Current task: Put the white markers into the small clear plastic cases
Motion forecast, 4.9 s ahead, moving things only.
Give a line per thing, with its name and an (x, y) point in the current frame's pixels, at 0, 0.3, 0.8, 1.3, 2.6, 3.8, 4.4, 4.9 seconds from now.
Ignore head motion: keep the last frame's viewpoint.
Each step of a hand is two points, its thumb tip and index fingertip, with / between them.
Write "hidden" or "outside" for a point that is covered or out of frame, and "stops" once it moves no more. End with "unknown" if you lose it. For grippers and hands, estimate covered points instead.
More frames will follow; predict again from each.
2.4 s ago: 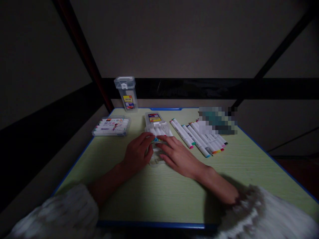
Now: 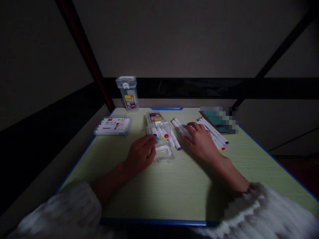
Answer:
right hand: (185, 136)/(183, 128) (185, 139)/(185, 129) (185, 140)/(184, 131) (186, 139)/(186, 133) (184, 140)/(183, 136) stops

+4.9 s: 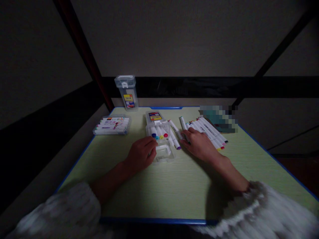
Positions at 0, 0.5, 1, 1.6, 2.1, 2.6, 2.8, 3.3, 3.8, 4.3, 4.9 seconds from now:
right hand: (182, 140)/(182, 136) (182, 140)/(181, 135) (181, 141)/(180, 135) (181, 141)/(180, 136) (181, 142)/(178, 138) (181, 143)/(178, 136) (181, 143)/(179, 136) (181, 143)/(178, 135) (181, 143)/(179, 135) (180, 142)/(178, 136) (175, 146)/(181, 148)

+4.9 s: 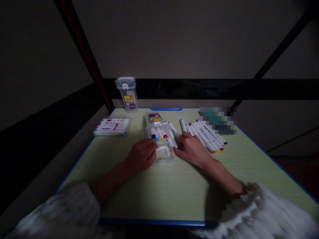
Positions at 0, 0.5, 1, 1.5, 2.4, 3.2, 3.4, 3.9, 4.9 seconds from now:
white marker with black cap: (213, 131) (213, 131) (213, 131) (213, 131) (212, 132) (208, 133) (208, 132) (208, 129) (182, 121)
white marker with green cap: (183, 128) (183, 128) (183, 128) (184, 134) (178, 135) stops
bunch of white markers: (205, 137) (205, 137) (205, 137) (205, 137) (201, 138) (195, 139) (194, 139) stops
left hand: (155, 149)/(158, 151) (154, 150)/(158, 152) (154, 150)/(157, 152) (156, 155)/(159, 157) (159, 162)/(159, 163) (159, 162)/(159, 162) (159, 162)/(158, 163) (159, 162)/(160, 162) (151, 148)/(158, 137)
right hand: (174, 147)/(180, 149) (205, 126)/(208, 130) (206, 131)/(208, 133) (187, 136)/(192, 141) (215, 131)/(216, 133) (210, 140)/(214, 143) (209, 140)/(215, 144) (210, 134)/(213, 136) (195, 128)/(196, 126)

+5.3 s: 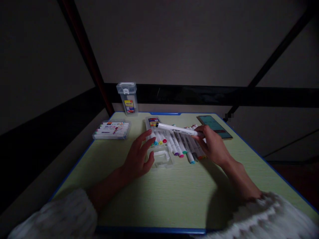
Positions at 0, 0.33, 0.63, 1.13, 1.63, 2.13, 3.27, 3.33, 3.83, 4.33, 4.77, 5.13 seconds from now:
white marker with black cap: (179, 130) (177, 133) (178, 133) (183, 135) (191, 135) (183, 137) (170, 143) (169, 143) (167, 143) stops
left hand: (151, 151)/(157, 138) (151, 152)/(158, 139) (152, 153)/(156, 140) (151, 151)/(154, 136) (154, 155)/(157, 138) (151, 151)/(153, 134) (159, 164)/(171, 156) (159, 164)/(172, 156) (159, 164)/(172, 154) (159, 163)/(173, 150) stops
right hand: (193, 136)/(193, 133) (191, 138)/(191, 136) (192, 139)/(192, 137) (195, 139)/(196, 138) (200, 136)/(202, 132) (190, 141)/(193, 138) (173, 153)/(171, 148) (173, 152)/(170, 148) (174, 153)/(168, 146) (172, 154)/(168, 145) (172, 157)/(170, 150) (173, 154)/(170, 151)

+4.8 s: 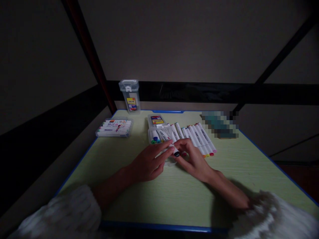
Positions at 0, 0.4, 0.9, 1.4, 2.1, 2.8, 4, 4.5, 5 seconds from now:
white marker with black cap: (168, 141) (168, 140) (167, 138) (167, 138) (166, 136) stops
left hand: (162, 161)/(176, 149) (162, 160)/(175, 147) (162, 160)/(173, 146) (162, 160)/(174, 147) (161, 158)/(171, 144) stops
right hand: (175, 155)/(173, 148) (176, 153)/(172, 149) (174, 152)/(172, 147) (175, 151)/(172, 146) (173, 150)/(169, 142) stops

